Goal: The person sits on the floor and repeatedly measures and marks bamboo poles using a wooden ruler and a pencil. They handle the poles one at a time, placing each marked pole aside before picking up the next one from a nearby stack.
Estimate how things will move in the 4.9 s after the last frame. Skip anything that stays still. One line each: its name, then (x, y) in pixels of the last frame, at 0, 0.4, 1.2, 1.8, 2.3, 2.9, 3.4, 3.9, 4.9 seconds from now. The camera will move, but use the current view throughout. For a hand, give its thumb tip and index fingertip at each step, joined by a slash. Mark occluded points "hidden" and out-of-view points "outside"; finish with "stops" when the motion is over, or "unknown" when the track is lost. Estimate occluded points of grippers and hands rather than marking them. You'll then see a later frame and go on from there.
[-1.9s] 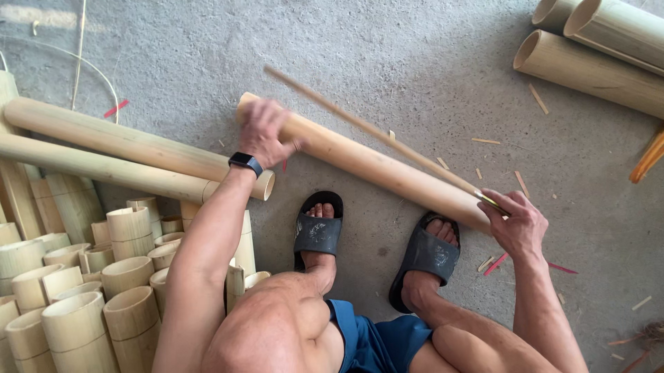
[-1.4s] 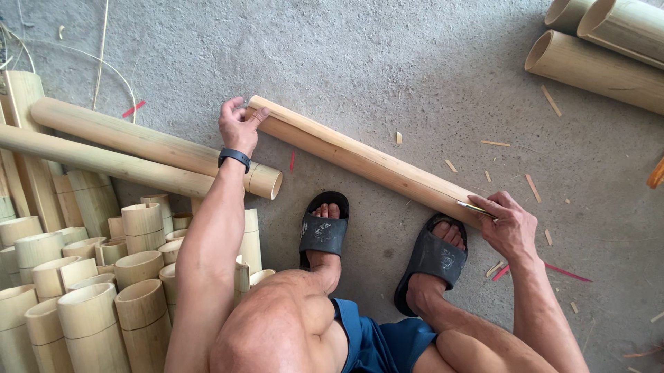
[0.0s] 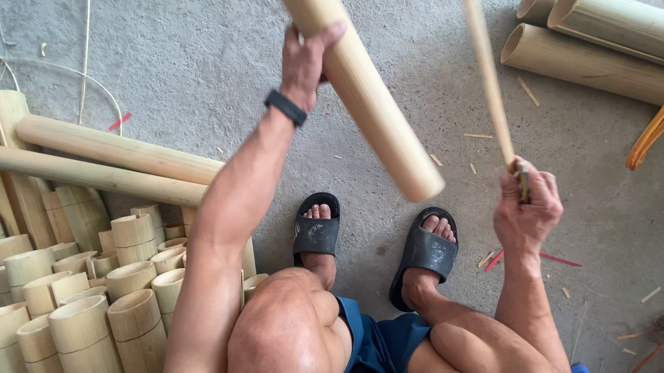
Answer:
tan bamboo pole: (353, 73) (348, 148) (362, 150) (354, 148) (338, 168) (332, 172) stops
thin wooden ruler strip: (490, 78) (370, 141) (358, 134) (359, 136) (338, 158) (330, 160) (333, 156) (337, 134) (337, 134)
yellow and black pencil: (522, 183) (441, 186) (430, 182) (420, 174) (500, 205) (476, 208) (485, 213) (475, 212) (477, 212)
left hand: (342, 33)/(322, 17) (353, 145)/(350, 147) (250, 86)/(232, 78) (361, 164)/(373, 121) (339, 182)/(358, 160) (335, 187)/(354, 163) (360, 166)/(357, 164) (375, 209)/(391, 182) (385, 215)/(388, 183)
right hand: (504, 171)/(512, 161) (438, 188)/(435, 173) (442, 191)/(428, 170) (430, 183)/(423, 164) (480, 195)/(463, 203) (448, 204)/(454, 207) (452, 205)/(457, 208) (445, 205)/(451, 208) (447, 210)/(452, 213)

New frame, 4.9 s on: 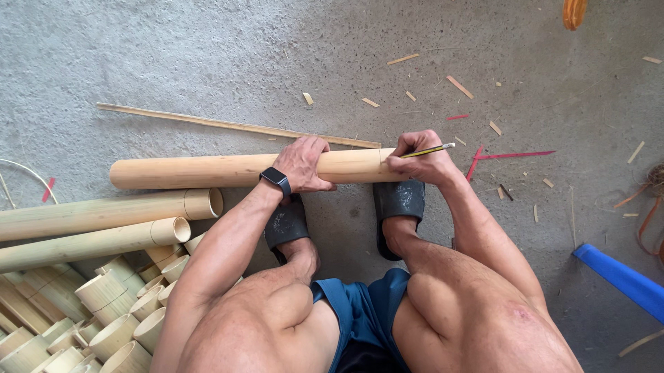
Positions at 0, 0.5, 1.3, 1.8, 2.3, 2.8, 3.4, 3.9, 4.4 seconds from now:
tan bamboo pole: (268, 169) (267, 172) (270, 170) (271, 171) (270, 171) (267, 167) outside outside outside
yellow and black pencil: (421, 152) (421, 154) (420, 151) (421, 149) (421, 147) (419, 148) (436, 148) (430, 157) (517, 42)
left hand: (334, 188)/(326, 153) (335, 187)/(324, 154) (332, 190)/(324, 152) (333, 185)/(326, 151) (333, 183)/(328, 150) (334, 180)/(335, 145) (138, 247)/(56, 198) outside (77, 324)/(1, 317)
right hand: (390, 161)/(397, 162) (391, 162)/(396, 163) (391, 159)/(397, 161) (392, 157)/(397, 159) (392, 158)/(397, 158) (391, 160)/(398, 160) (402, 139)/(412, 145) (395, 152)/(405, 159) (500, 44)/(488, 49)

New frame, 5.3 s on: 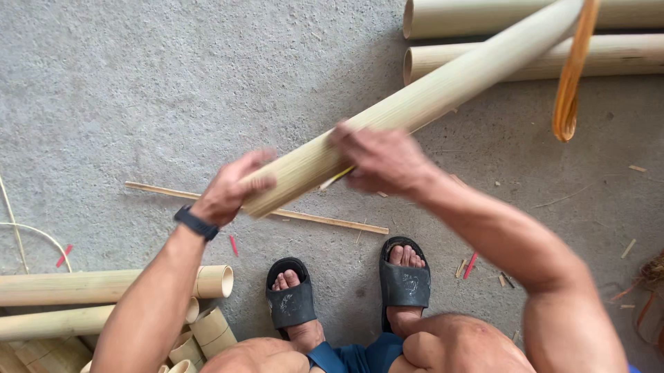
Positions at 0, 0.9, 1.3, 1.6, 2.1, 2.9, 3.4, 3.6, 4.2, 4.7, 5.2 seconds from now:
pale greenish bamboo pole: (415, 106) (314, 238) (295, 245) (300, 220) (311, 215) (318, 197) (324, 194) (322, 202) (303, 204) (287, 213) (285, 216)
thin wooden ruler strip: (256, 209) (256, 209) (256, 209) (256, 209) (273, 191) (299, 201) (323, 195) (320, 203) (303, 210) (283, 212) (279, 218)
yellow and black pencil: (338, 176) (320, 211) (319, 211) (323, 190) (344, 159) (428, 217) (486, 216) (494, 214) (462, 188) (445, 193) (458, 200)
left hand: (265, 186)/(268, 156) (204, 248)/(218, 217) (211, 259)/(212, 226) (226, 228)/(176, 211) (217, 210)/(204, 199) (208, 184)/(193, 178) (196, 178)/(183, 178) (194, 185)/(182, 186) (202, 188)/(179, 186) (333, 214)/(347, 190) (330, 223)/(340, 196)
right hand: (356, 157)/(347, 126) (324, 218)/(330, 208) (325, 219)/(332, 208) (323, 199)/(328, 181) (348, 167)/(345, 152) (435, 218)/(417, 203) (472, 210)/(477, 204) (465, 214)/(476, 202) (435, 197)/(443, 189) (425, 201)/(432, 197) (425, 204)/(422, 203)

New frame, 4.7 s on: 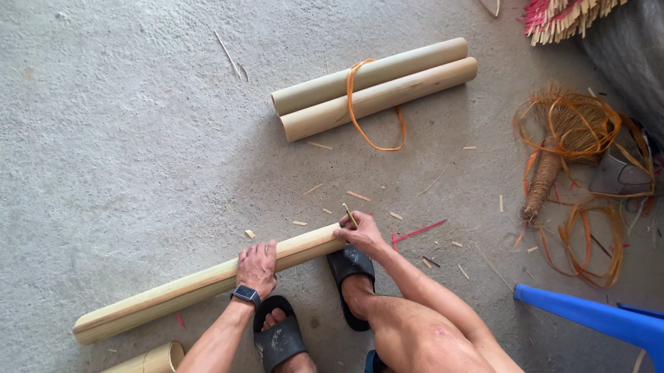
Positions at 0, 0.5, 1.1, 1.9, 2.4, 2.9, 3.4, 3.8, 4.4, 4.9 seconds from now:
thin wooden ruler strip: (213, 281) (208, 287) (208, 282) (209, 270) (209, 260) stops
left hand: (265, 270)/(271, 243) (264, 278)/(265, 249) (266, 277)/(270, 247) (273, 255)/(269, 251) (276, 279)/(274, 248) (280, 285)/(274, 252) (276, 280)/(277, 251) (283, 286)/(279, 253) (287, 284)/(284, 254) (287, 282)/(283, 253)
right hand: (337, 228)/(343, 224) (333, 228)/(331, 229) (325, 238)/(332, 237) (329, 235)/(336, 235) (323, 235)/(329, 235) (322, 238)/(327, 239) (321, 236)/(327, 236) (322, 238)/(329, 238) (325, 237)/(331, 237) (323, 242)/(330, 241)

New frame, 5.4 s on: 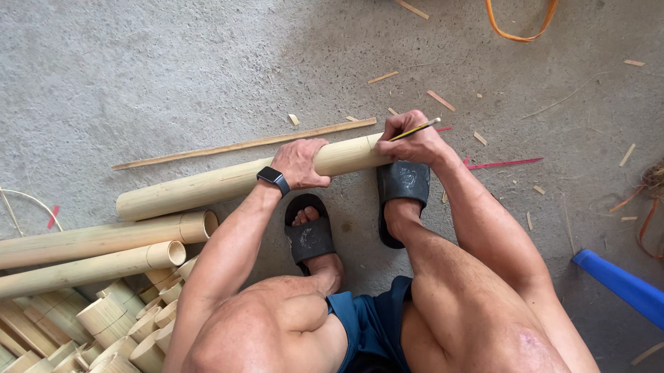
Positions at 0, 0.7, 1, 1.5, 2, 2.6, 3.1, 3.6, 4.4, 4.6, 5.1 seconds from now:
pale greenish bamboo pole: (259, 177) (259, 174) (257, 174) (184, 184) (49, 203) (60, 212) stops
cream bamboo pole with dark streaks: outside outside outside outside outside outside outside (370, 27) (209, 70) (212, 76) (192, 64)
thin wooden ruler strip: (246, 144) (246, 144) (246, 144) (246, 144) (246, 144) (246, 144) (246, 144) (246, 144) (234, 147) (237, 148) (355, 69)
yellow and black pencil: (411, 132) (409, 129) (404, 139) (449, 129) (438, 143) (468, 135) (466, 149) (461, 139) (349, 130) (348, 130) (448, 125)
left hand: (326, 179)/(324, 145) (328, 176)/(328, 142) (324, 174)/(326, 143) (290, 188)/(310, 141) (142, 202)/(145, 163) (206, 101)/(213, 89) (390, 23)/outside (234, 126)/(219, 89) (219, 135)/(262, 119) (224, 112)/(258, 105) (231, 151)/(201, 111)
right hand: (379, 147)/(386, 148) (378, 141)/(386, 142) (378, 155)/(385, 153) (413, 131)/(419, 137) (401, 144)/(409, 149) (447, 119)/(433, 129) (453, 139)/(441, 148) (445, 127)/(432, 138) (354, 145)/(358, 133) (355, 140)/(358, 128) (441, 131)/(437, 122)

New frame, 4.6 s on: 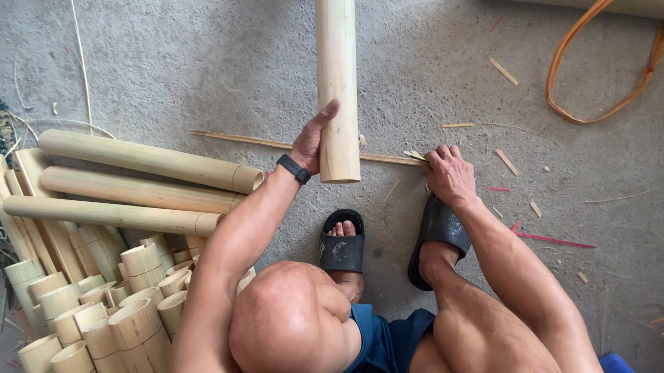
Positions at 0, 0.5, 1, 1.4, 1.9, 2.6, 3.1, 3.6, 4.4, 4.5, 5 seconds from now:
cream bamboo pole with dark streaks: (337, 78) (321, 65) (371, 44) (304, 79) (338, 154) (339, 158) (364, 159) (366, 160) (345, 165) stops
thin wooden ruler strip: (314, 148) (445, 105) outside (608, 62) (350, 138) (347, 139) (359, 142) (350, 150) (314, 162) stops
yellow and black pencil: (418, 157) (518, 175) (583, 191) (592, 188) (473, 197) (459, 189) (445, 181) (432, 182) (487, 185) stops
left hand: (335, 109)/(355, 113) (321, 145)/(304, 107) (341, 148)/(314, 103) (308, 95)/(322, 70) (319, 130)/(329, 132) (240, 103)/(218, 98) (240, 102)/(223, 98) (373, 185)/(392, 142) (341, 189)/(360, 154) stops
right hand: (423, 168)/(428, 158) (510, 179)/(507, 170) (542, 192)/(550, 181) (560, 176)/(569, 162) (460, 198)/(465, 182) (457, 195)/(449, 177) (444, 186)/(435, 170) (435, 189)/(430, 176) (453, 186)/(458, 187) stops

